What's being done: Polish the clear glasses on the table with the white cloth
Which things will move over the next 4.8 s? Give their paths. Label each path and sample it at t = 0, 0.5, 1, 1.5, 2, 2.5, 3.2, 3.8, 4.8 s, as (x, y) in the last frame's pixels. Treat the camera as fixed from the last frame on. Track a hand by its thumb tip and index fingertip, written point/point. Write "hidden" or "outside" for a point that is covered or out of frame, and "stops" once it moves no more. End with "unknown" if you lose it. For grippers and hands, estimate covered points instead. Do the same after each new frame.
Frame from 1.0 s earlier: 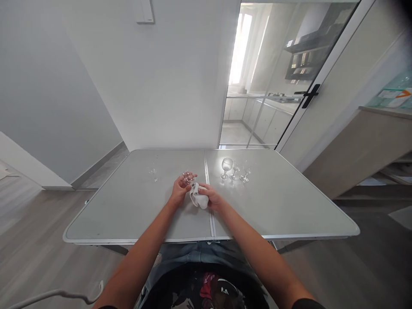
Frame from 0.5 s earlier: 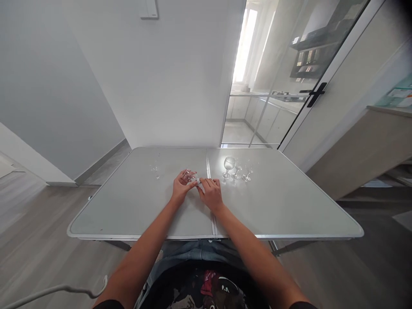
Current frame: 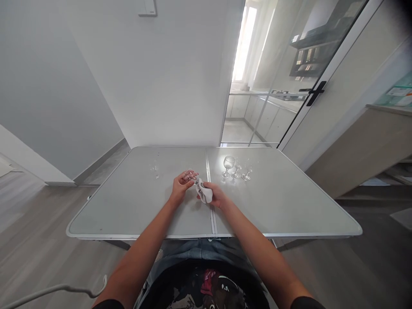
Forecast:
white cloth: (205, 193) (201, 188) (202, 185) (204, 183) (205, 179) (204, 179) (201, 182) (202, 181) (210, 194)
left hand: (193, 182)/(192, 173) (194, 181)/(192, 171) (195, 181)/(191, 171) (191, 181)/(190, 170) (193, 180)/(184, 170) (191, 179)/(183, 170) (191, 179)/(183, 171) (191, 178)/(181, 171) (194, 180)/(186, 168)
right hand: (201, 182)/(199, 187) (197, 187)/(197, 186) (197, 187)/(198, 185) (209, 174)/(204, 179) (212, 174)/(207, 174) (211, 175)/(207, 179) (208, 177)/(205, 182) (209, 178)/(206, 183) (210, 185)/(205, 187)

